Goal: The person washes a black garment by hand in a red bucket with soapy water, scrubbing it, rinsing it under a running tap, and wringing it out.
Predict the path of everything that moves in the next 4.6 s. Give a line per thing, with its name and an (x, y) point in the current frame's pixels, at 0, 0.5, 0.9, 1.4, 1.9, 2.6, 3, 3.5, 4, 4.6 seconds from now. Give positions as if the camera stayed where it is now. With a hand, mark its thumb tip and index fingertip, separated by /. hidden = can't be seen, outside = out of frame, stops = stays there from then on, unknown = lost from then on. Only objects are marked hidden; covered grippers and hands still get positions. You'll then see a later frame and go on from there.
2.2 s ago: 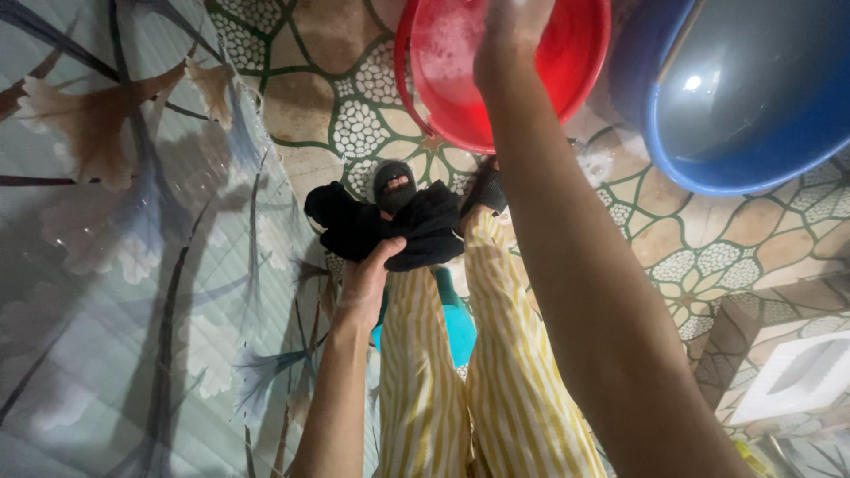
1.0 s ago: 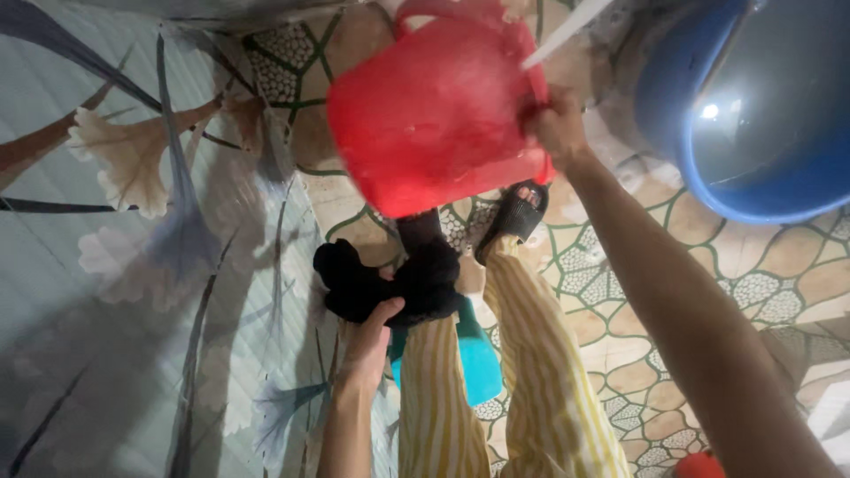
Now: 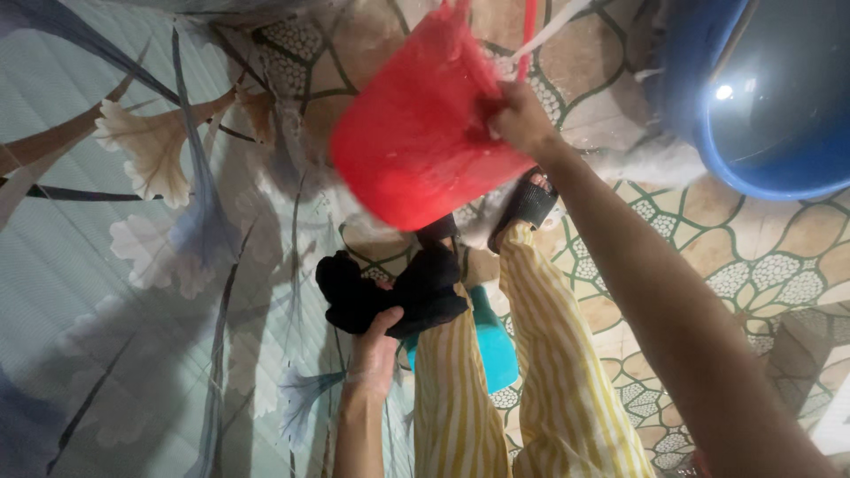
black garment: (393, 295) (415, 276) (437, 266) (441, 279) (406, 283) (410, 279) (412, 277) (427, 271) (416, 271) (438, 294)
red bucket: (432, 119) (521, 93) (523, 95) (523, 95) (523, 95) (523, 95) (523, 95) (523, 95) (535, 96) (450, 130)
left hand: (393, 313)/(385, 290) (423, 296)/(414, 274) (452, 286)/(438, 262) (455, 299)/(446, 273) (419, 302)/(409, 278) (424, 294)/(415, 274) (426, 289)/(418, 266) (438, 286)/(430, 267) (431, 288)/(421, 268) (443, 311)/(434, 287)
right hand: (489, 121)/(479, 110) (479, 178)/(470, 153) (530, 29)/(510, 39) (555, 1)/(557, 18) (587, 7)/(594, 23) (566, 39)/(550, 27) (561, 129)/(549, 135) (521, 91)/(516, 66) (539, 195)/(536, 184) (528, 79)/(526, 101)

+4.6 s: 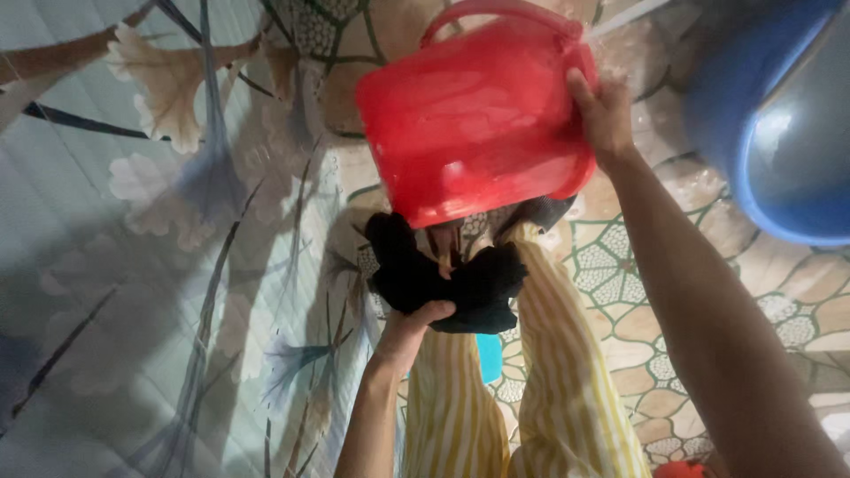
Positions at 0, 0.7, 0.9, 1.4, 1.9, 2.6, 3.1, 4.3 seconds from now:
black garment: (442, 285) (426, 323) (429, 302) (460, 255) (509, 220) (594, 240) (663, 198) (622, 38)
red bucket: (478, 117) (451, 126) (517, 83) (565, 73) (570, 60) stops
left hand: (445, 304)/(438, 277) (435, 353)/(433, 318) (440, 331)/(435, 301) (482, 288)/(471, 246) (517, 273)/(508, 239) (556, 246)/(564, 204) (603, 145)/(589, 88) outside/(595, 11)
right hand: (572, 74)/(564, 98) (527, 82)/(527, 100) (495, 127)/(498, 117) (508, 169)/(509, 148) (526, 238)/(515, 204) (620, 282)/(638, 211) (756, 263)/(721, 226) (598, 104)/(663, 60)

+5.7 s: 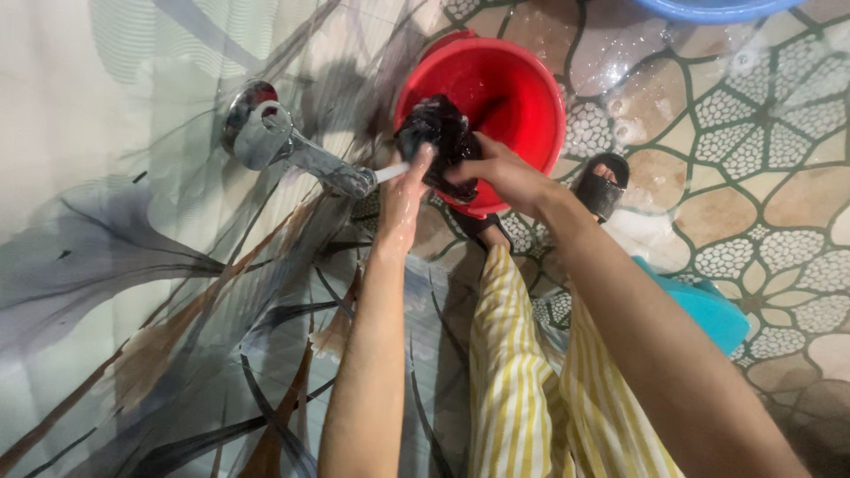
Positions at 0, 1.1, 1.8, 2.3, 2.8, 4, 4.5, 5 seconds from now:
black garment: (440, 141) (476, 139) (462, 152) (474, 157) (477, 156) (478, 141) (449, 138) (461, 127)
left hand: (421, 152)/(418, 140) (435, 141)/(430, 129) (400, 140)/(412, 140) (397, 135)/(371, 147) (393, 124)/(393, 135) (438, 157)/(451, 160) (445, 175)/(433, 152) (384, 159)/(397, 148)
right hand: (456, 175)/(450, 146) (500, 169)/(522, 132) (493, 199)/(502, 194) (504, 207)/(524, 198) (531, 224)/(546, 202) (460, 240)/(427, 204) (474, 176)/(484, 144) (429, 166)/(437, 155)

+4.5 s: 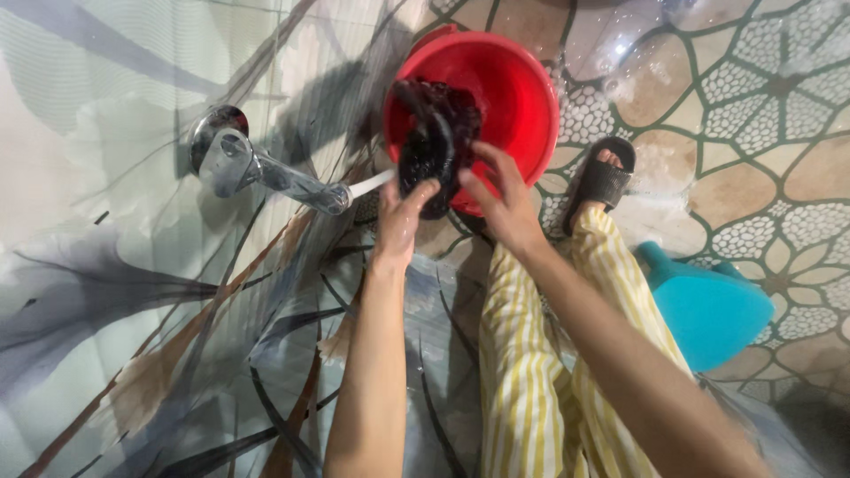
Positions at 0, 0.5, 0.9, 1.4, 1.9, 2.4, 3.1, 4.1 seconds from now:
black garment: (434, 141) (447, 127) (435, 129) (440, 133) (429, 155) (452, 138) (464, 133) (480, 173)
left hand: (431, 180)/(421, 155) (371, 167)/(385, 154) (386, 123)/(407, 122) (385, 157)/(397, 152) (406, 188)/(398, 176) (420, 185)/(405, 148) (424, 175)/(413, 154) (382, 161)/(376, 162)
right hand: (461, 179)/(470, 145) (417, 171)/(426, 159) (408, 179)/(424, 170) (429, 210)/(412, 140) (443, 185)/(430, 157) (449, 210)/(436, 188) (470, 195)/(473, 182) (482, 287)/(504, 285)

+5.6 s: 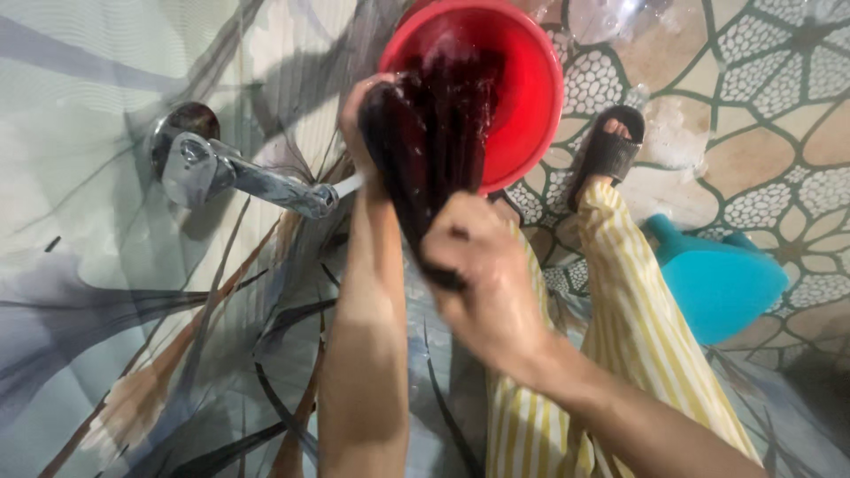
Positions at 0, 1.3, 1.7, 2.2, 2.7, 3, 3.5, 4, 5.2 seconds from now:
black garment: (432, 143) (463, 65) (429, 102) (435, 107) (385, 192) (430, 115) (434, 107) (427, 118) (425, 121)
left hand: (383, 88)/(387, 79) (427, 135)/(399, 99) (378, 159)/(383, 131) (403, 199)/(384, 172) (342, 247)/(334, 225) (393, 214)/(362, 175) (352, 201)/(353, 194) (388, 194)/(366, 166) (352, 189)/(334, 170)
right hand: (440, 271)/(432, 259) (412, 98)/(446, 77) (423, 155)/(412, 125) (365, 178)/(346, 157) (399, 173)/(388, 158) (384, 162)/(382, 154) (394, 160)/(374, 135) (366, 154)/(353, 133) (392, 191)/(396, 144)

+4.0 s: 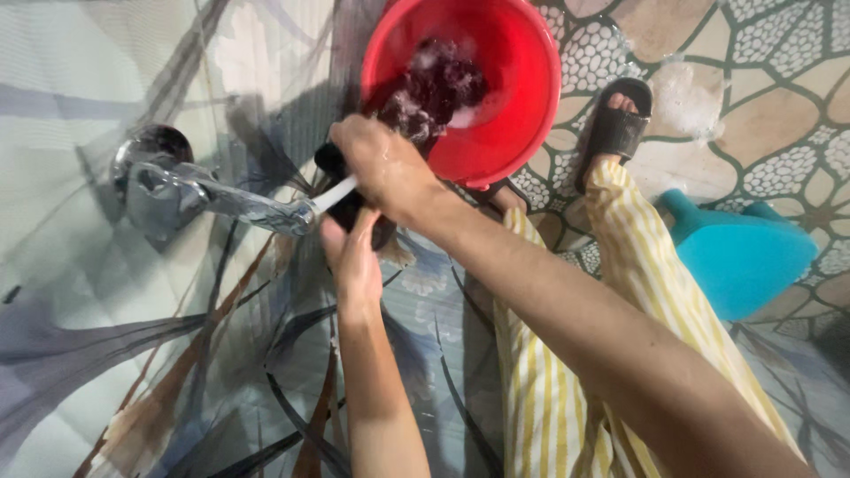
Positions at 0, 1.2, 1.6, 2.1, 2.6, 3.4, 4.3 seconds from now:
black garment: (412, 117) (409, 120) (410, 130) (417, 132) (435, 139) (408, 159) (424, 289)
left hand: (378, 201)/(353, 172) (339, 199)/(320, 181) (334, 197)/(329, 187) (343, 201)/(329, 195) (401, 190)/(399, 180) (420, 206)/(391, 173) (446, 334)/(430, 312)
right hand: (350, 161)/(334, 141) (382, 197)/(383, 147) (377, 203)/(351, 139) (374, 227)/(335, 178) (364, 226)/(364, 215) (406, 171)/(394, 143) (427, 154)/(406, 148)

